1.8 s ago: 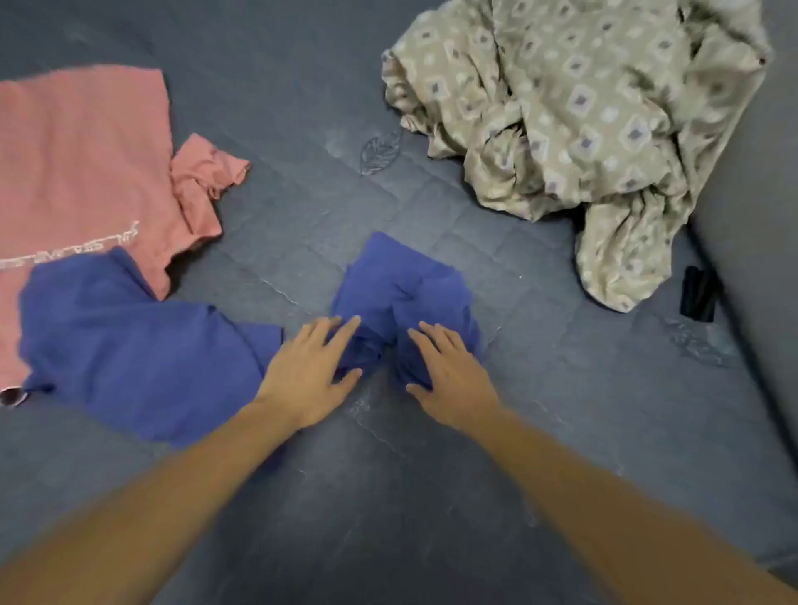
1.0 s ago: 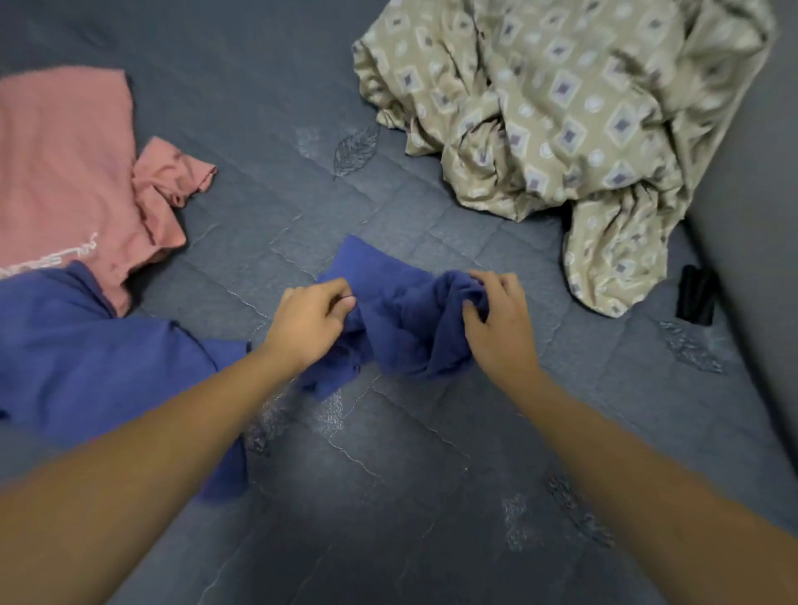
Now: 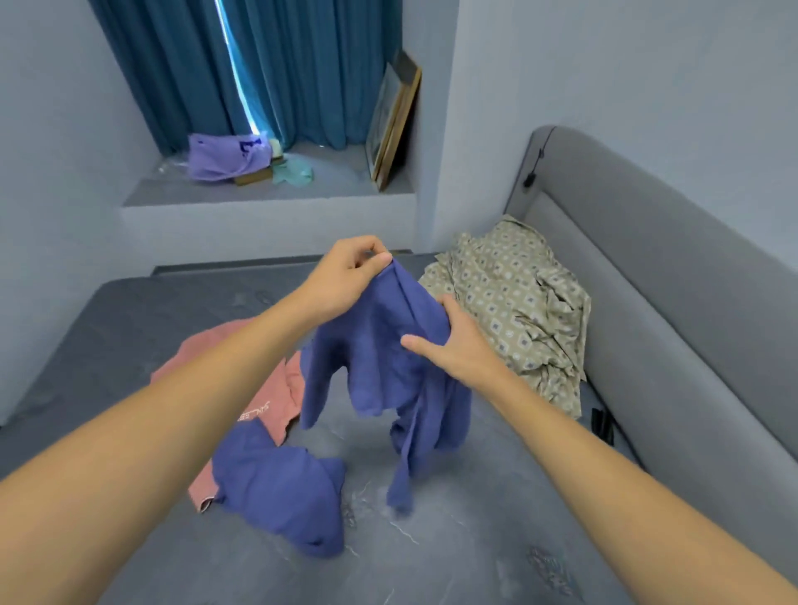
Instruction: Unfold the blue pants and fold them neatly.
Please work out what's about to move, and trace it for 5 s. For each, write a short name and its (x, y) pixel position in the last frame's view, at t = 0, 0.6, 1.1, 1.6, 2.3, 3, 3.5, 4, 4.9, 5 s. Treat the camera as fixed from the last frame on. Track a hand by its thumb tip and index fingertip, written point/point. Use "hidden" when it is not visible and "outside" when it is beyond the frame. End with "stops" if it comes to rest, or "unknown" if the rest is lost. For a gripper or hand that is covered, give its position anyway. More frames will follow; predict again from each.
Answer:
blue pants: (389, 355) (376, 333) (357, 327) (387, 397) (438, 387) (410, 333) (388, 341) (322, 365) (364, 318) (363, 320)
left hand: (385, 256)/(380, 275) (332, 141)/(330, 169) (271, 209)/(262, 236) (360, 284)/(378, 350) (398, 377)/(418, 369) (362, 271)/(354, 289) (419, 191)/(413, 217) (360, 231)/(354, 255) (292, 232)/(273, 257) (295, 225)/(284, 251)
right hand: (407, 334)/(428, 323) (490, 290)/(487, 278) (474, 254)/(448, 265) (388, 254)/(361, 259) (447, 280)/(418, 280) (514, 274)/(487, 278) (433, 232)/(412, 218) (363, 283)/(350, 289) (384, 281)/(376, 251) (386, 279)/(384, 271)

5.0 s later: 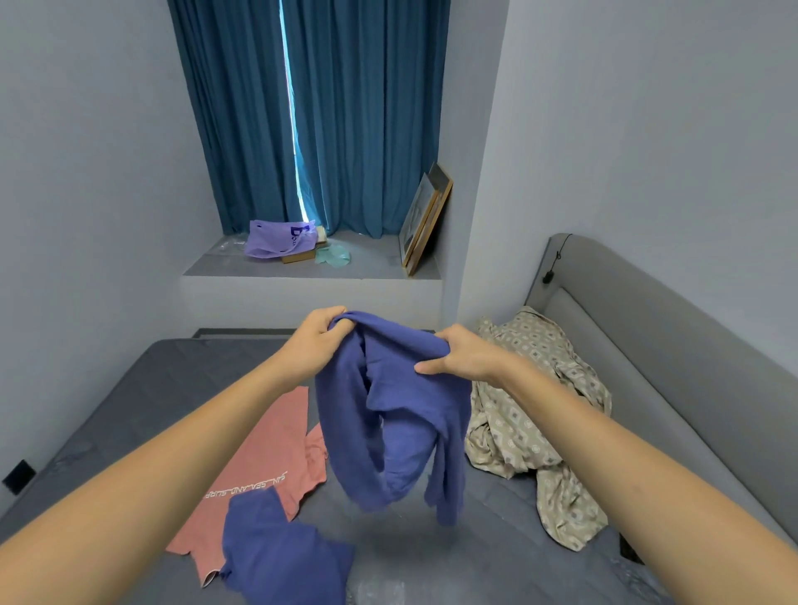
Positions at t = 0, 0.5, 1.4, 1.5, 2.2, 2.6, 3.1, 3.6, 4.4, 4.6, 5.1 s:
blue pants: (395, 402) (392, 382) (443, 453) (441, 452) (436, 470) (414, 515) (382, 517) (441, 523) outside outside outside
left hand: (349, 321)/(338, 340) (350, 324)/(365, 337) (436, 341)/(439, 349) (441, 338)/(445, 347) (406, 314)/(416, 329) (352, 329)/(336, 336) (275, 342)/(271, 339) (319, 317)/(299, 330) (386, 510)/(375, 518) outside outside
right hand: (416, 369)/(415, 361) (422, 354)/(436, 345) (450, 342)/(439, 334) (444, 357)/(440, 325) (441, 399)/(436, 399) (468, 364)/(473, 357) (515, 331)/(537, 337) (577, 319)/(601, 318) (628, 482)/(655, 489) outside outside

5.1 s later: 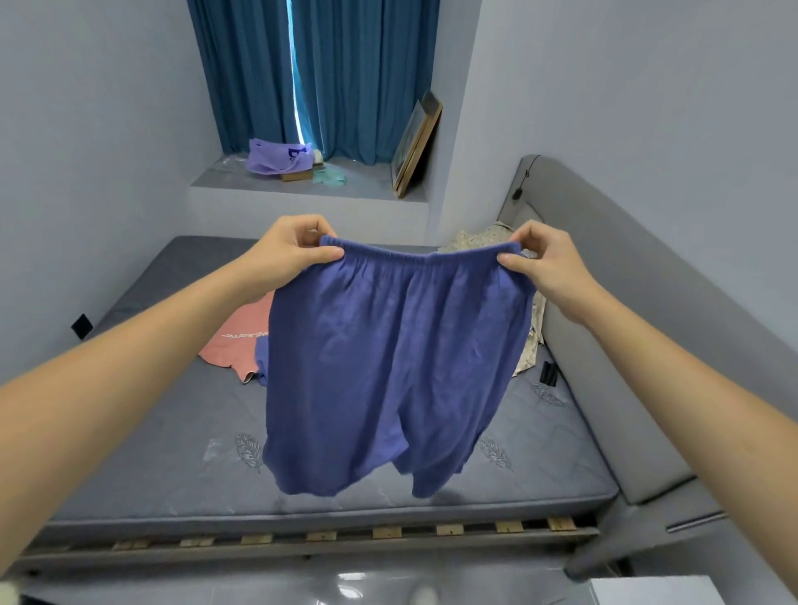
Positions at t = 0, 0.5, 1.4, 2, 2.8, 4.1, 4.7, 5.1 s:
blue pants: (393, 362) (395, 373) (388, 403) (387, 403) (398, 419) (400, 418) (404, 422) (400, 432)
left hand: (341, 252)/(333, 254) (354, 265)/(354, 265) (358, 347)/(359, 345) (388, 355)/(388, 346) (424, 362)/(424, 363) (451, 466)/(457, 439) (451, 488)/(453, 463) (448, 490)/(446, 504)
right hand: (502, 257)/(508, 254) (453, 274)/(456, 271) (414, 347)/(414, 345) (416, 360)/(424, 359) (425, 391)/(426, 401) (447, 486)/(453, 497) (457, 507)/(457, 516) (443, 509)/(443, 510)

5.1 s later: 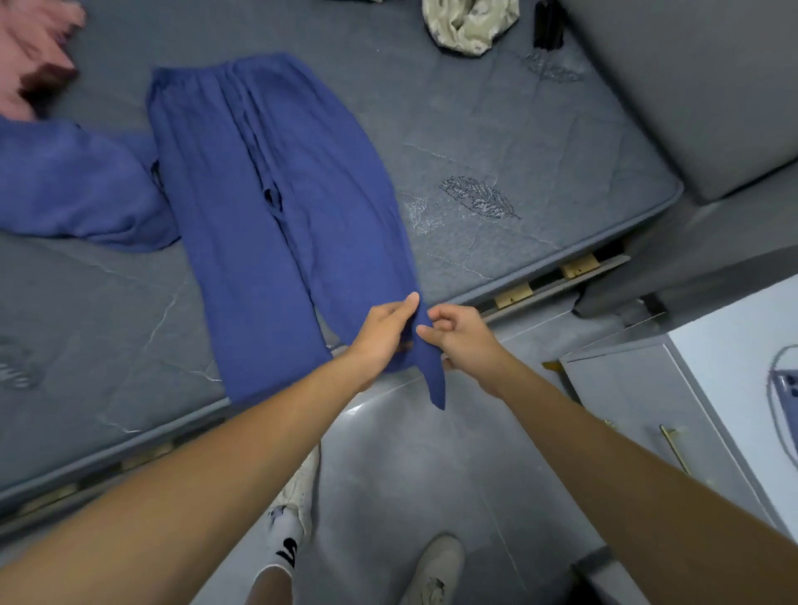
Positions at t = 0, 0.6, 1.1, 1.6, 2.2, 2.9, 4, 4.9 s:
blue pants: (277, 218) (262, 208) (248, 208) (196, 193) (240, 211) (226, 207) (244, 192) (242, 194)
left hand: (418, 294)/(421, 321) (361, 300)/(356, 320) (268, 306)/(266, 330) (222, 347)/(224, 362) (213, 374)/(222, 384) (209, 324)/(209, 341) (212, 184)/(214, 201) (173, 183)/(182, 194)
right hand: (419, 331)/(418, 332) (392, 276)/(356, 261) (314, 235)/(315, 233) (205, 256)/(220, 246) (220, 218)/(227, 208) (211, 192)/(212, 181) (205, 131)/(218, 112) (223, 45)/(223, 55)

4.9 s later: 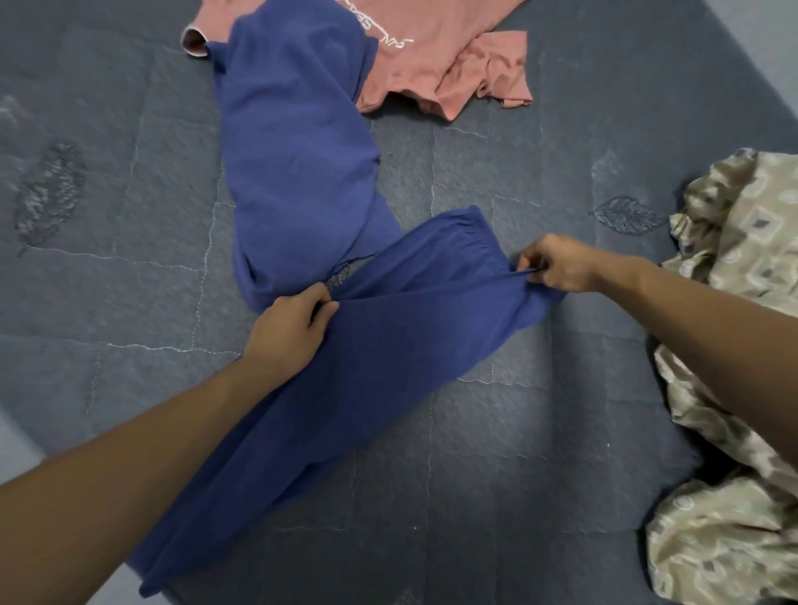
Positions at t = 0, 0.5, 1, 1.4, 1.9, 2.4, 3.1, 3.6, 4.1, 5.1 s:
blue pants: (355, 374) (343, 369) (342, 365) (347, 369) (360, 373) (350, 381) (314, 391) (291, 399) (241, 433) (204, 497)
left hand: (334, 302)/(324, 316) (310, 297)/(301, 313) (316, 301)/(302, 311) (312, 292)/(298, 306) (323, 299)/(309, 310) (333, 309)/(307, 314) (218, 417)/(199, 412) (109, 486)/(108, 440) (28, 502)/(43, 470) outside
right hand: (536, 278)/(525, 282) (475, 192)/(464, 193) (477, 244)/(483, 236) (508, 248)/(512, 234) (479, 264)/(484, 230) (453, 297)/(464, 257) (299, 443)/(323, 396) (191, 527)/(231, 539) (116, 596)/(134, 581) outside

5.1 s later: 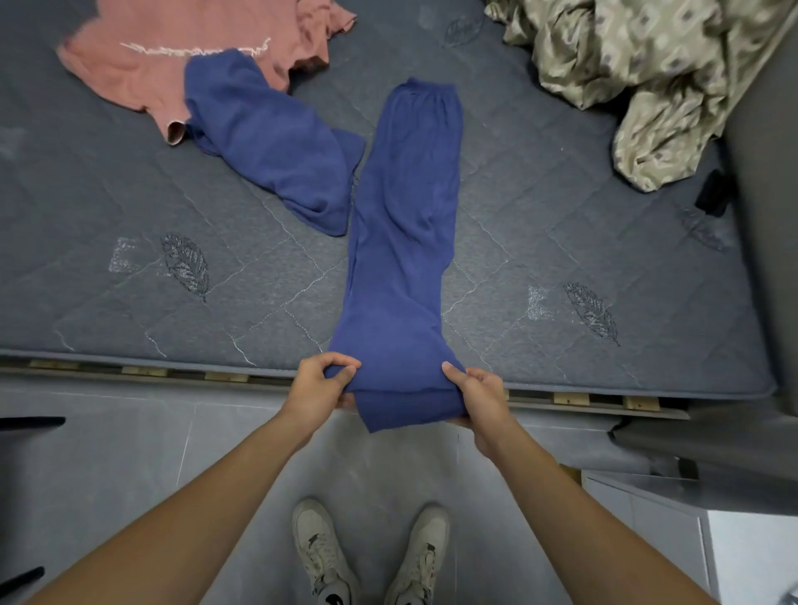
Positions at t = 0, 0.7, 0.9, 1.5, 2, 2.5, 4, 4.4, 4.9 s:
blue pants: (403, 256) (409, 193) (407, 187) (407, 170) (409, 169) (415, 164) (423, 144) (425, 136) (427, 146)
left hand: (350, 369)/(358, 367) (370, 238)/(376, 235) (373, 210)/(380, 207) (387, 122)/(388, 117) (397, 88)/(386, 87) (406, 133)/(395, 103) (372, 136)/(373, 146) (394, 90)/(391, 95) (410, 150)/(377, 124)
right hand: (442, 366)/(447, 380) (449, 256)/(454, 251) (448, 220)/(447, 219) (445, 131)/(447, 127) (454, 93)/(453, 94) (434, 141)/(448, 108) (487, 162)/(492, 156) (467, 110)/(473, 99) (455, 149)/(485, 137)

